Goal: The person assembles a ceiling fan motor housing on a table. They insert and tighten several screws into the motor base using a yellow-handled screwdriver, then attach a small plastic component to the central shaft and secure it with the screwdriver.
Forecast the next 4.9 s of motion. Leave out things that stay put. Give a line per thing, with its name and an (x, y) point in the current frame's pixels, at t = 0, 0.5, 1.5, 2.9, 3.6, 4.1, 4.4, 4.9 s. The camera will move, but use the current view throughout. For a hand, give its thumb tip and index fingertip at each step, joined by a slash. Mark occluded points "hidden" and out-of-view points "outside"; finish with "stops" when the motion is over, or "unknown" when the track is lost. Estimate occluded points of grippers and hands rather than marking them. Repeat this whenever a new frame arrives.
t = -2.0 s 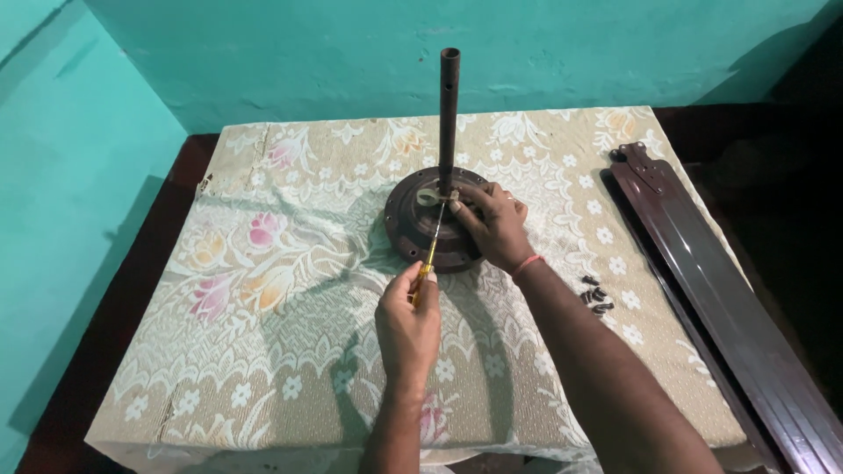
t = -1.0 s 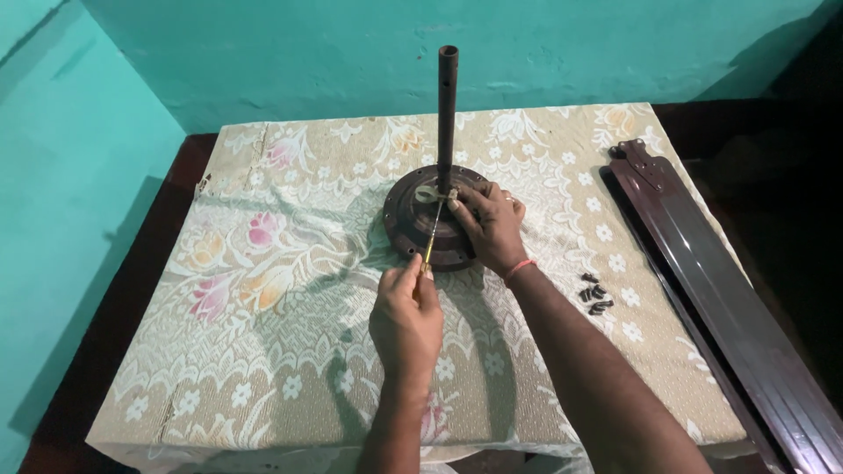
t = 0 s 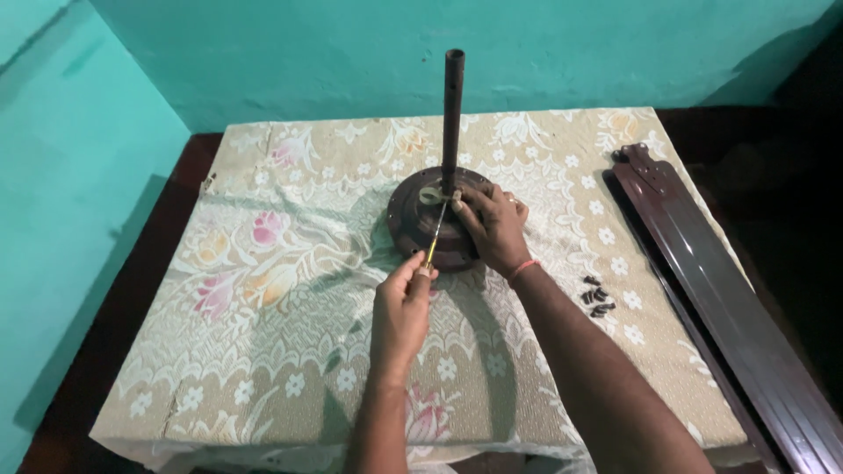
yellow-handled screwdriver: (429, 257) (434, 251) (433, 248) (425, 255) (382, 257) (362, 299) stops
left hand: (427, 269)/(426, 253) (432, 277)/(428, 256) (434, 266)/(426, 256) (426, 271)/(419, 257) (383, 276)/(363, 261) (448, 202)/(438, 188) (442, 204)/(440, 192) (443, 214)/(439, 194)
right hand: (457, 210)/(455, 196) (457, 209)/(456, 197) (457, 214)/(455, 194) (454, 218)/(454, 198) (457, 220)/(455, 201) (459, 222)/(449, 203) (464, 226)/(451, 202) (473, 238)/(467, 211)

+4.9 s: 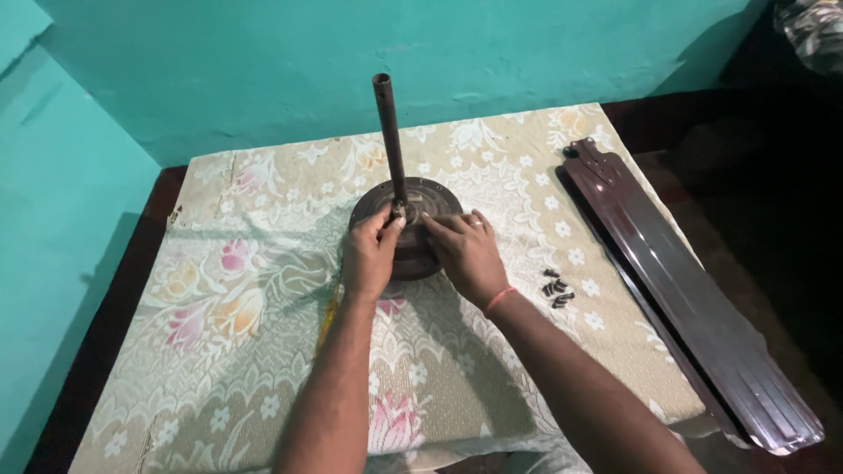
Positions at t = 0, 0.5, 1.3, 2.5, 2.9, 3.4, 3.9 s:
left hand: (401, 219)/(396, 201) (400, 228)/(390, 203) (356, 241)/(345, 235) (354, 240)/(353, 240) (363, 239)/(362, 233) (360, 235)/(362, 233) (358, 233)/(358, 232)
right hand: (432, 240)/(423, 215) (444, 259)/(437, 225) (464, 232)/(457, 230) (462, 250)/(459, 261) (475, 220)/(465, 231) (468, 258)/(464, 267) (474, 251)/(471, 263)

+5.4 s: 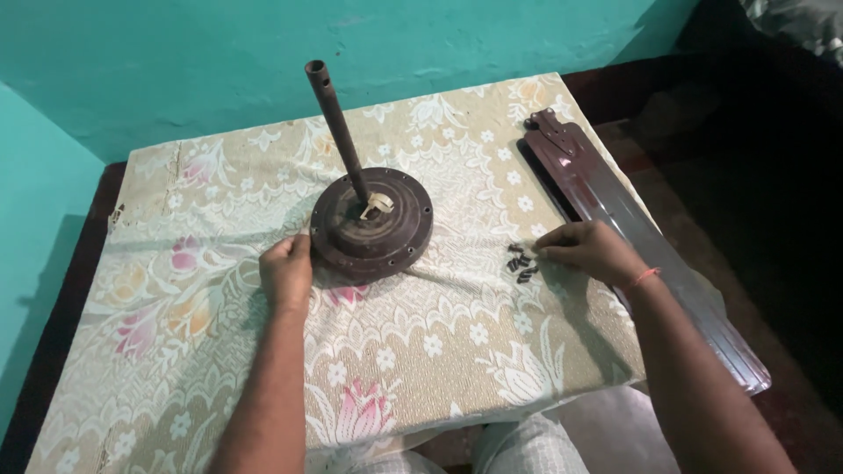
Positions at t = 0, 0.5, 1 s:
right hand: (544, 254)/(540, 246) (530, 257)/(527, 250) (524, 250)/(526, 244)

